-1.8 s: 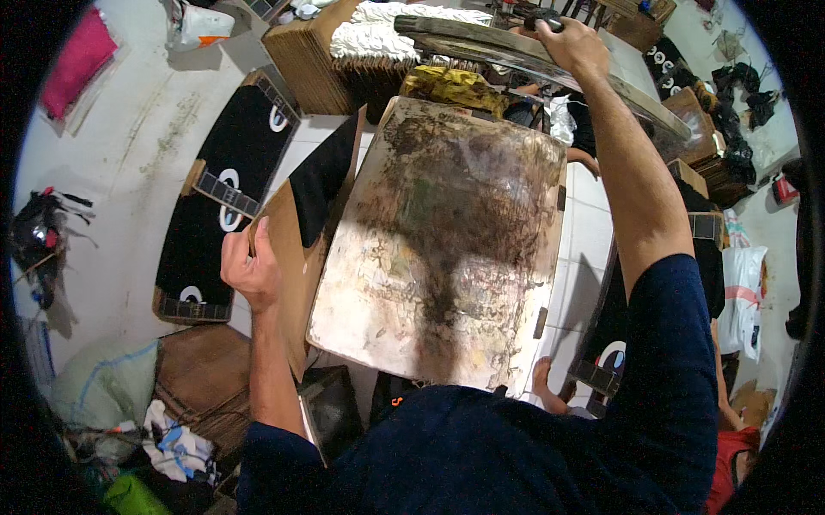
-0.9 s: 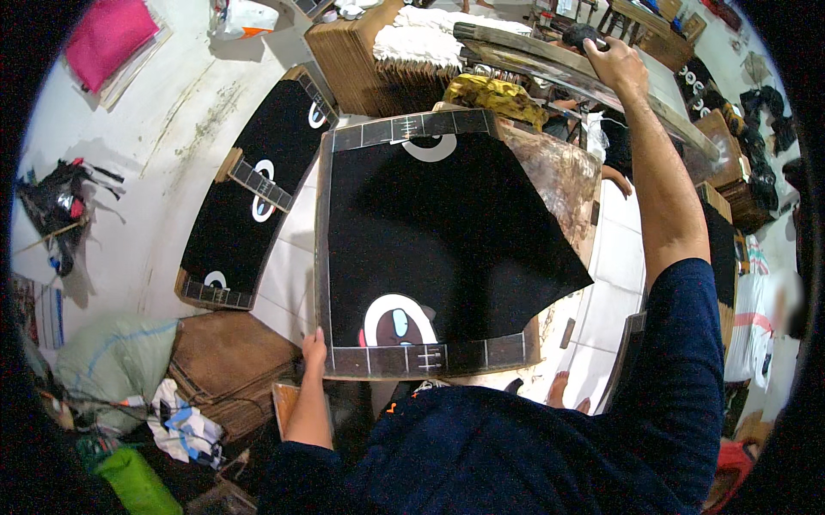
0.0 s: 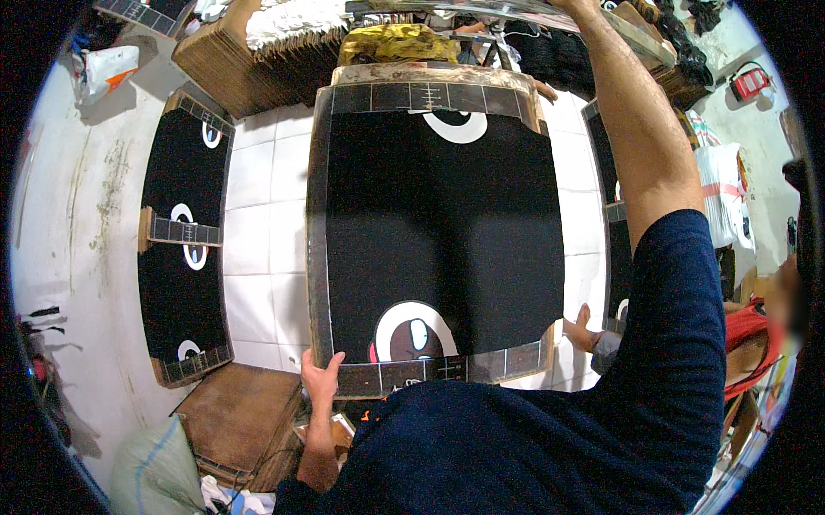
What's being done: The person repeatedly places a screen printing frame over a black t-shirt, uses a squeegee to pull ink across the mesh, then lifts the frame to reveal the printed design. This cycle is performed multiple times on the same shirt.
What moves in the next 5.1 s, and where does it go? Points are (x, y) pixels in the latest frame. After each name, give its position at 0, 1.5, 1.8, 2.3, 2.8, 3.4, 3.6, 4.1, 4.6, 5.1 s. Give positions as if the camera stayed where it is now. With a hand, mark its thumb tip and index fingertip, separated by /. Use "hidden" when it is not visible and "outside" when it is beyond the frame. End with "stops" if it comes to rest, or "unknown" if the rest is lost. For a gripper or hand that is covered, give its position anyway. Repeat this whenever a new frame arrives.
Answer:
screen printing frame: (516, 13) (483, 101) (475, 109) (513, 20) (503, 9) (474, 115) (470, 113) stops
small squeegee: hidden (502, 133) (489, 131) hidden hidden (483, 144) (480, 116) (475, 111) (471, 105) (488, 159)
left hand: (341, 352)/(321, 346) (358, 134)/(382, 131) (363, 163)/(383, 173) (479, 158)/(476, 129) (473, 106)/(455, 81) (389, 178)/(382, 186) (415, 198)/(365, 171) (414, 201)/(368, 170) stops
right hand: outside (486, 135)/(501, 128) (479, 146)/(494, 136) outside outside (472, 159)/(483, 147) (484, 131)/(480, 124) (482, 117)/(481, 112) (485, 116)/(482, 109) (503, 181)/(498, 159)

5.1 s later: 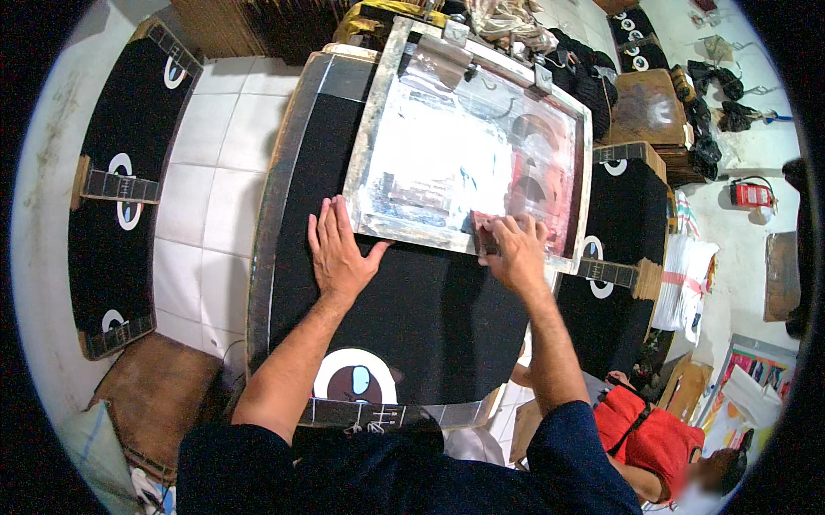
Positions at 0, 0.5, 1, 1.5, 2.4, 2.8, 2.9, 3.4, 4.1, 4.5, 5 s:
small squeegee: (487, 234) (488, 232) (488, 232) (488, 232) (488, 232) (488, 232) (488, 232) (488, 232) (495, 208) (485, 194) (488, 171)
wide gray squeegee: (438, 62) (434, 63) (420, 134) (432, 85) (439, 125) (447, 82) (443, 89) (444, 65) stops
right hand: (488, 246)/(491, 220) (437, 76)/(446, 49) (441, 141)/(443, 126) (453, 99)/(453, 87) (447, 144)/(457, 119) (448, 100)/(459, 73) (448, 109)/(461, 86) (448, 86)/(460, 66) (495, 226)/(497, 206) (485, 197)/(489, 182) (484, 177)/(489, 169)

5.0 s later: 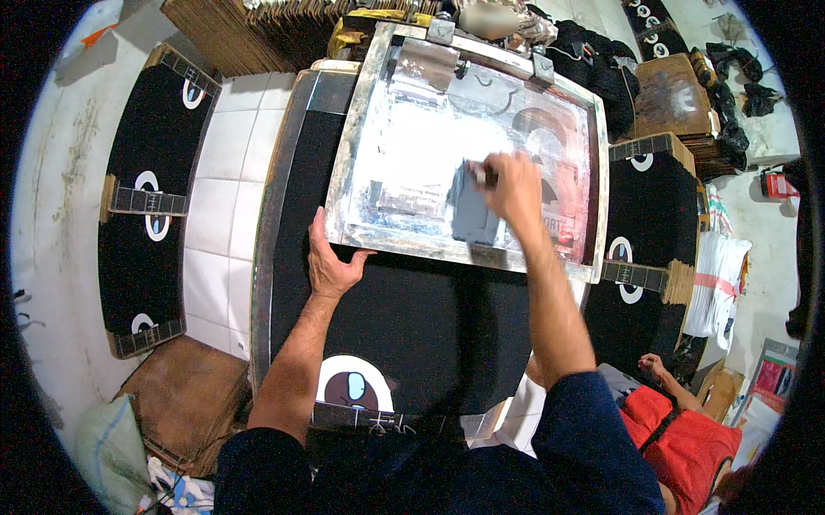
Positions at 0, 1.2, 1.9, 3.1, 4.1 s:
screen printing frame: (469, 152) (632, 62) (573, 15) (554, 6) (640, 71)
board with black t-shirt: hidden hidden (280, 258) (338, 247) (403, 270)
small squeegee: (481, 173) hidden hidden outside hidden
left hand: (375, 249)/(317, 208) (266, 349)/(267, 349) (243, 348)/(243, 350) (238, 379)/(241, 385) (276, 391)/(247, 374)
right hand: (481, 179)/(486, 170) outside outside outside outside

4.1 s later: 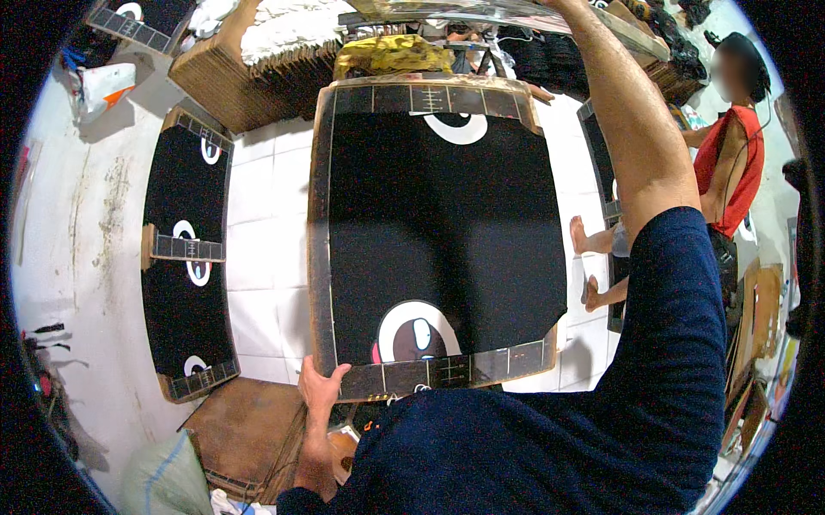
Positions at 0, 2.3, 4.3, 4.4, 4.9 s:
screen printing frame: (554, 19) outside (462, 121) stops
left hand: (347, 365)/(316, 358) (478, 136)/(461, 110) (418, 212)/(371, 181) stops
right hand: outside outside (481, 128)/(485, 121) (480, 123)/(482, 116) (480, 130)/(484, 125)

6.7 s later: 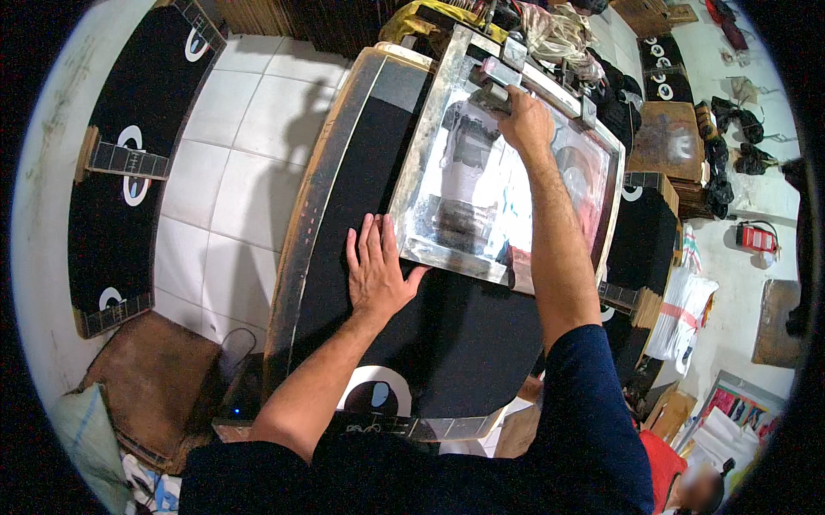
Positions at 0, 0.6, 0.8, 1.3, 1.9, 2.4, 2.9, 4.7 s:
screen printing frame: (508, 167) (516, 170) (512, 170) (507, 166) (508, 165) (513, 166) (509, 173) (630, 80)
small squeegee: (521, 268) (521, 268) (521, 268) (521, 268) (521, 268) (521, 268) (535, 242) hidden
wide gray squeegee: (495, 95) (475, 176) (491, 144) (499, 113) (503, 110) (504, 87) (504, 87) hidden
left hand: (423, 265)/(385, 216) (424, 258)/(393, 206) (428, 265)/(399, 216) (429, 265)/(398, 219) (425, 262)/(393, 217) (421, 260)/(388, 216) (412, 257)/(382, 217) (262, 329)/(274, 331)
right hand: (499, 116)/(505, 98) (490, 185)/(488, 169) (502, 158)/(507, 136) (502, 132)/(514, 104) (505, 129)/(517, 105) (519, 255)/(534, 213) (538, 240)/(536, 225) (720, 119)/(722, 119)

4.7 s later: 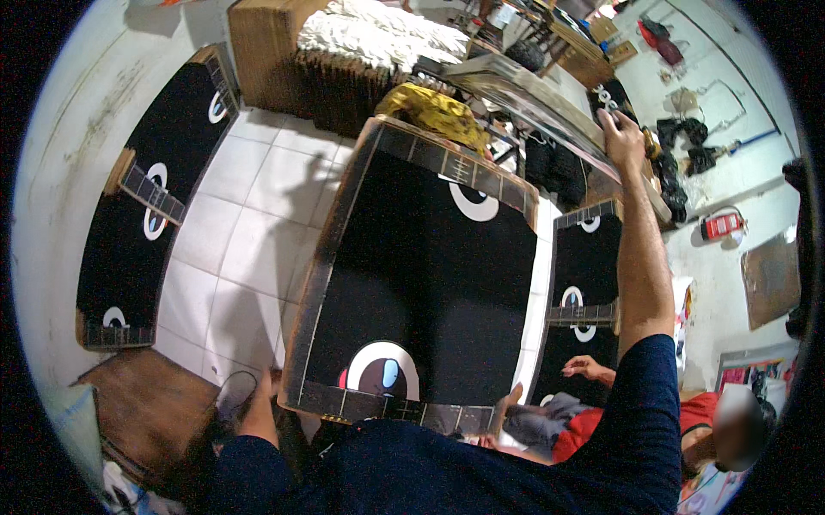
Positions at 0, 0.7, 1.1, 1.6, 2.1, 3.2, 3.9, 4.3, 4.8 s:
screen printing frame: (554, 118) (547, 110) (552, 108) (572, 131) (574, 131) (570, 145) (578, 139) (574, 143) (569, 149)
board with black t-shirt: hidden (309, 304) (306, 257) (462, 342) (382, 286) (412, 306) (419, 292) (417, 293) (430, 289)
left hand: (271, 356)/(282, 360) (276, 381)/(275, 378) (271, 265)/(264, 274) (474, 381)/(475, 386) (314, 367)/(290, 366) (287, 366)/(274, 369) (298, 354)/(270, 347) (297, 353)/(265, 336) (333, 312)/(297, 283)
right hand: (599, 111)/(610, 113) (617, 96)/(618, 100) (598, 88)/(604, 90) (582, 95)/(586, 104) (577, 96)/(582, 102) (592, 110)/(597, 113) (605, 90)/(609, 97) (608, 79)/(612, 90) (594, 121)/(595, 128)

